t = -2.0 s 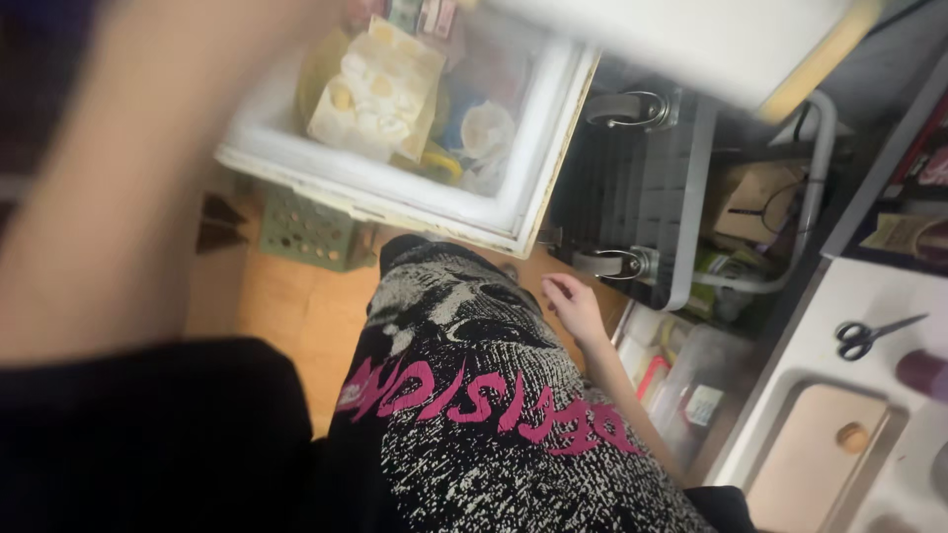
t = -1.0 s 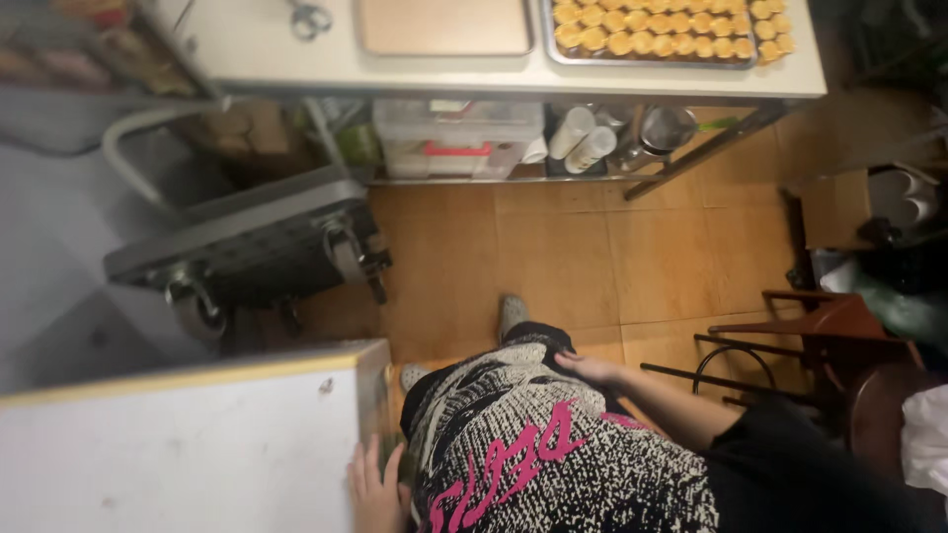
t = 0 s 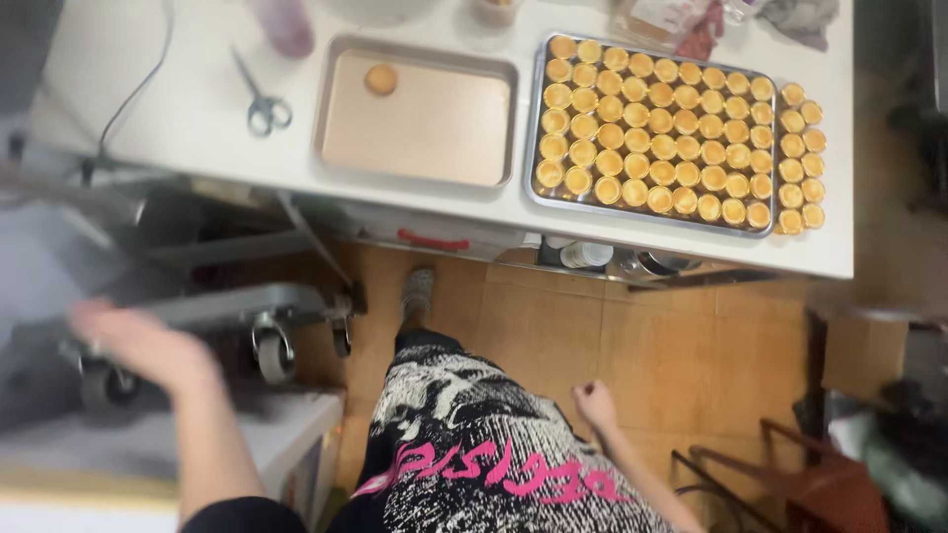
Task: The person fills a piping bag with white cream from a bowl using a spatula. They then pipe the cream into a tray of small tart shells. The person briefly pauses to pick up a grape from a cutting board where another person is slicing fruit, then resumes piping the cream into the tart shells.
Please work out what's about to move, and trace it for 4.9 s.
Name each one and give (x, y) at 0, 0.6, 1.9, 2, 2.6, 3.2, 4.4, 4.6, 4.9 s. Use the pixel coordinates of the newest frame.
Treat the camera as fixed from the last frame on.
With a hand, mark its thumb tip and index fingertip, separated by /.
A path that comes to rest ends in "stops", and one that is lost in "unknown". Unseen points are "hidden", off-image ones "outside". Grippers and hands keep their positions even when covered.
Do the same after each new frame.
left hand: (125, 320)/(103, 316) outside outside outside (905, 92)/(911, 67) (868, 95)/(862, 71) outside outside outside/(940, 204)
right hand: (565, 375)/(577, 378) (531, 280)/(535, 282) (702, 296)/(703, 293) (722, 319)/(725, 317) (863, 261)/(859, 261) (724, 193)/(719, 193) outside outside outside

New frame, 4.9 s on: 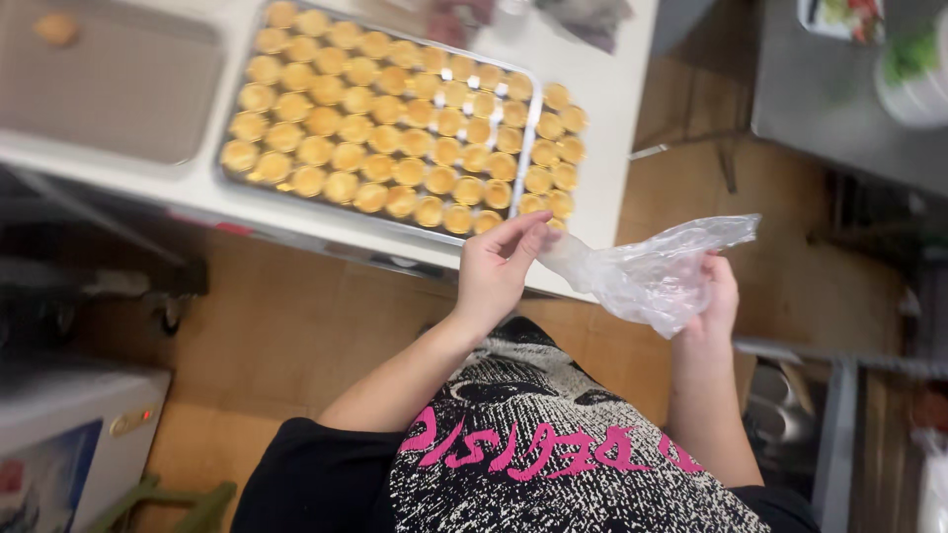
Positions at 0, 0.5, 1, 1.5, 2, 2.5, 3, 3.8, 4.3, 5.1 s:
clear plastic piping bag: (652, 269) (533, 164) (457, 100) (391, 134) (437, 122) (479, 141) (422, 121) (142, 20) (34, 113) outside
small metal bowl of white cream: outside outside outside outside outside outside outside (67, 37) stops
left hand: (539, 230)/(548, 216) (337, 188)/(352, 175) (215, 94)/(193, 61) (215, 102)/(225, 47) outside outside outside outside outside outside
right hand: (703, 256)/(694, 245) (595, 141)/(594, 131) (502, 72)/(486, 86) (451, 120)/(428, 129) (477, 120)/(459, 122) (523, 135)/(509, 132) (475, 107)/(448, 106) (158, 1)/(151, 15) (122, 82)/(117, 90) outside

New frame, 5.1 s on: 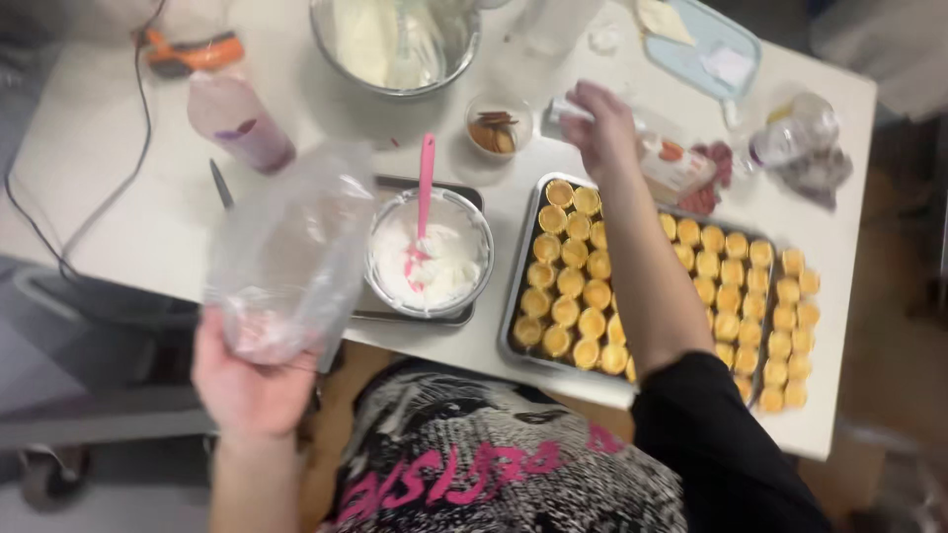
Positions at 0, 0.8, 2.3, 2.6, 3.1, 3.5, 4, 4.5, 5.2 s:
clear plastic piping bag: (284, 255) (115, 312) (238, 262) (273, 297) (246, 241) (238, 197) (224, 222) (257, 252) (256, 263)
clear plastic measuring jug: (551, 24) (569, 60) (32, 246) (32, 246) (32, 246) (32, 246) (100, 248) (191, 264) (225, 264)
left hand: (214, 314)/(250, 274) (52, 398)/(86, 411) (177, 285)/(195, 277) (203, 287)/(230, 307) (222, 246)/(211, 219) (199, 166)/(203, 171) (194, 183)/(193, 172) (223, 204)/(237, 205) (255, 207)/(264, 225)
right hand: (584, 96)/(579, 90) (689, 131)/(688, 131) (335, 263)/(338, 249) (358, 271)/(363, 260) (342, 247)/(347, 232) (332, 224)/(337, 204) (325, 202)/(319, 179) (333, 218)/(329, 212) (330, 243)/(328, 223)

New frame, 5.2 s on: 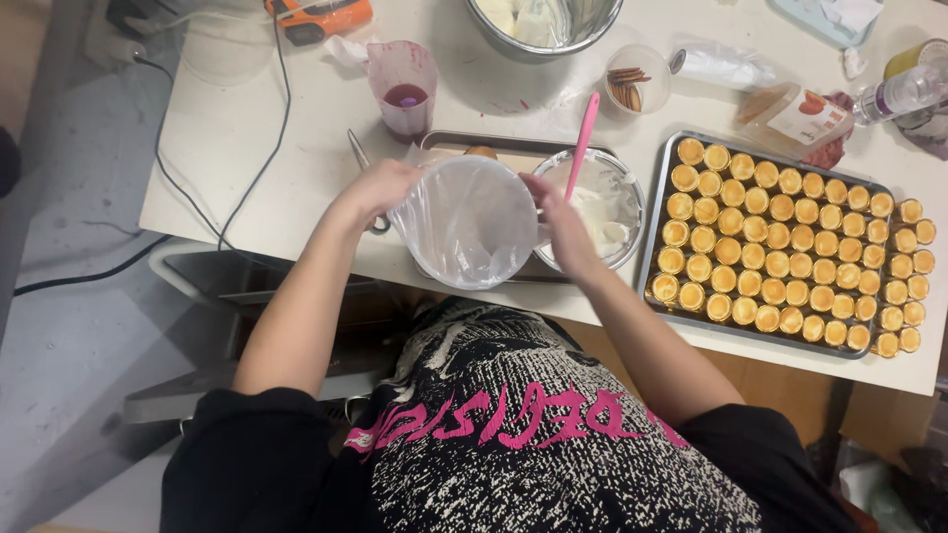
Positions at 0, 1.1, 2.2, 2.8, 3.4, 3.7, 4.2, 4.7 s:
clear plastic piping bag: (467, 222) (482, 208) stops
small metal bowl of white cream: (590, 210) (590, 210) (615, 206) (611, 193) (618, 195) (606, 191) (590, 189) (590, 189)
pink spatula: (581, 151) (581, 151) (686, 229) (690, 234) (716, 197) (678, 222) (732, 211) (569, 297)
left hand: (431, 168)/(429, 187) (445, 320)/(451, 326) (548, 246)/(554, 243) (545, 233)/(550, 230) (556, 232)/(562, 232) (548, 232)/(554, 230) (566, 296)/(571, 294) (447, 344)/(450, 351)
right hand: (537, 200)/(524, 180) (603, 175)/(629, 156) (682, 214)/(668, 224) (671, 262)/(664, 249) (703, 194)/(691, 195) (688, 214)/(674, 218) (774, 204)/(762, 208) (659, 259)/(654, 254)

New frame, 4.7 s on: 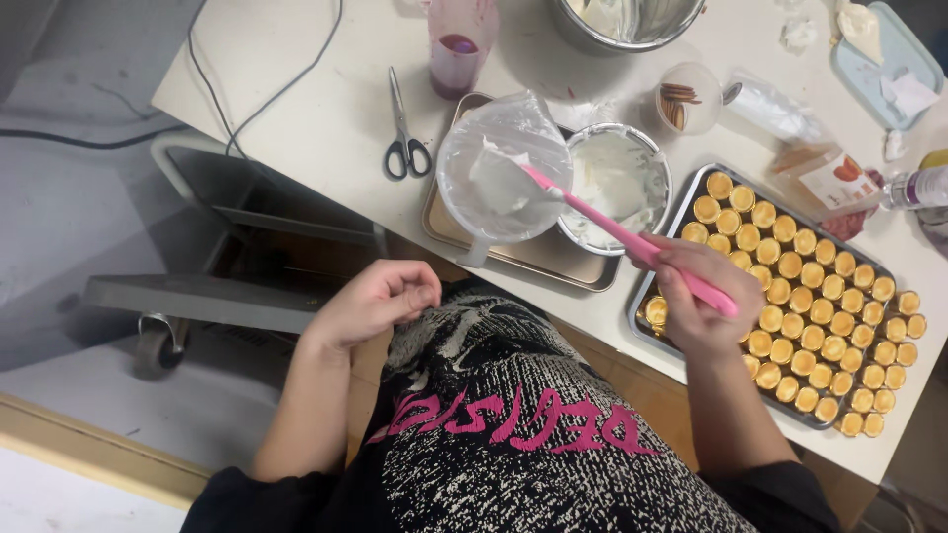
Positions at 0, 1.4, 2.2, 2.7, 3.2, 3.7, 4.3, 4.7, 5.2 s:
small metal bowl of white cream: (613, 188) (629, 177) (616, 184) (616, 184) (616, 184) (616, 184) (606, 179) (619, 183) (616, 183)
pink spatula: (607, 225) (625, 234) (634, 231) (573, 242) (610, 277) (732, 223) (634, 217) (639, 219) (654, 234)
left hand: (436, 297)/(437, 305) (554, 217)/(561, 215) (487, 327)/(494, 334) (438, 165)/(441, 148) (450, 159)/(443, 135) (476, 276)/(481, 269) (538, 218)/(547, 212) (547, 213)/(561, 211) (491, 327)/(501, 319)
right hand: (672, 263)/(669, 257) (670, 244)/(659, 244) (714, 275)/(710, 268) (605, 293)/(601, 277) (694, 356)/(646, 322) (780, 243)/(773, 235) (677, 220)/(665, 219) (694, 240)/(682, 238) (726, 283)/(721, 271)

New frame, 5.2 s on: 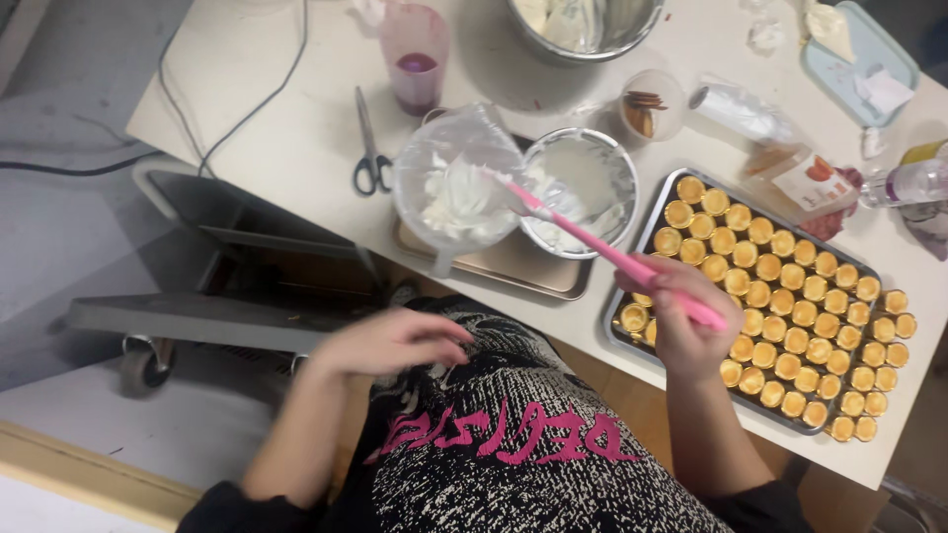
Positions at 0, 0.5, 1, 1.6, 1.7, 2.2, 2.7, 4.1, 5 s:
clear plastic piping bag: (459, 181) (459, 181) (459, 181) (459, 181) (459, 181) (471, 179) (469, 195) (459, 201) (583, 61)
pink spatula: (595, 244) (515, 266) (549, 319) (651, 226) (627, 231) (601, 245) stops
left hand: (446, 341)/(460, 331) (389, 175)/(395, 155) (413, 175)/(401, 136) (410, 171)/(400, 136) (408, 153)/(403, 126) (442, 124)/(444, 117) (444, 131)/(443, 121) (411, 120)/(413, 119) (521, 97)/(509, 9)
right hand: (666, 292)/(661, 280) (565, 329)/(564, 314) (617, 404)/(585, 368) (694, 237)/(678, 230) (677, 249)/(654, 245) (522, 226)/(496, 239) (531, 226)/(523, 238) (547, 180)/(541, 199) (805, 35)/(777, 79)

